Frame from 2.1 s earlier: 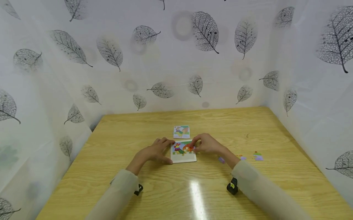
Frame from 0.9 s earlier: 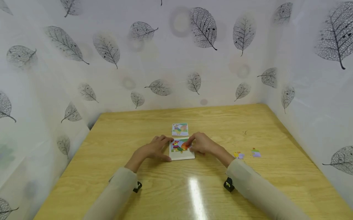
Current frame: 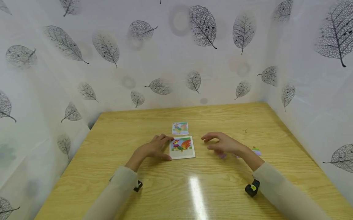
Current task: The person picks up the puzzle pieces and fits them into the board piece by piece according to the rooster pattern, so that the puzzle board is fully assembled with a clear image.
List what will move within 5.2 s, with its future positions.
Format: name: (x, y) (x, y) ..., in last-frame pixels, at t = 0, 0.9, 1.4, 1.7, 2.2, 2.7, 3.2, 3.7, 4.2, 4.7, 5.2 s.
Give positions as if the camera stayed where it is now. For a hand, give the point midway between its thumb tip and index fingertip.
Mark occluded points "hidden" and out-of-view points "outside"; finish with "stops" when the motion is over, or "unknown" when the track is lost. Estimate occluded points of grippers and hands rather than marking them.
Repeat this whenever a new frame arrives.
purple corner puzzle piece: (222, 156) (222, 156) (221, 157) (220, 156) (210, 153) (192, 152) (181, 155) (175, 154) stops
right hand: (204, 143) (222, 155) (222, 157) (220, 157) (209, 153) (192, 151) (181, 155) (176, 155) stops

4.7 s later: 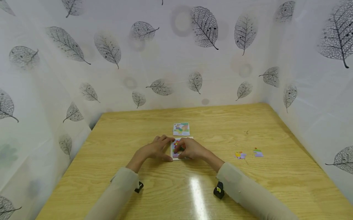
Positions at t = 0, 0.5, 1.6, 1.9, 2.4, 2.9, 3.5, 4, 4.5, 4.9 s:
yellow and purple puzzle piece: (240, 155) (240, 155) (240, 155) (240, 155) (240, 155) (240, 156) (235, 157) (219, 155) (203, 153) (192, 151)
right hand: (176, 156) (176, 156) (217, 146) (226, 146) (235, 151) (240, 156) (234, 156) (218, 155) (202, 153) (192, 152)

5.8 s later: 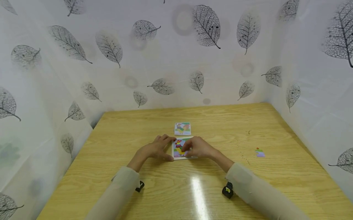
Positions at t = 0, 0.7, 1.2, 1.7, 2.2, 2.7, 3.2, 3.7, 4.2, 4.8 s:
right hand: (183, 155) (184, 155) (184, 155) (184, 155) (191, 151) (214, 143) (238, 144) (253, 149) (259, 154) (254, 154)

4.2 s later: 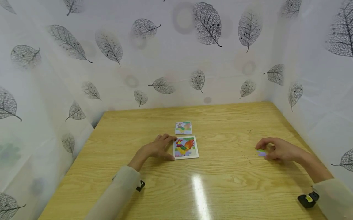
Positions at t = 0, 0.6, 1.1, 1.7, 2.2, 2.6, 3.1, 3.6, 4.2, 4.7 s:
green and purple puzzle piece: (262, 153) (257, 154) (242, 148) (218, 147) (205, 148) (198, 151) (193, 152) stops
right hand: (261, 154) (256, 153) (241, 148) (218, 147) (205, 149) (198, 152) (194, 154) stops

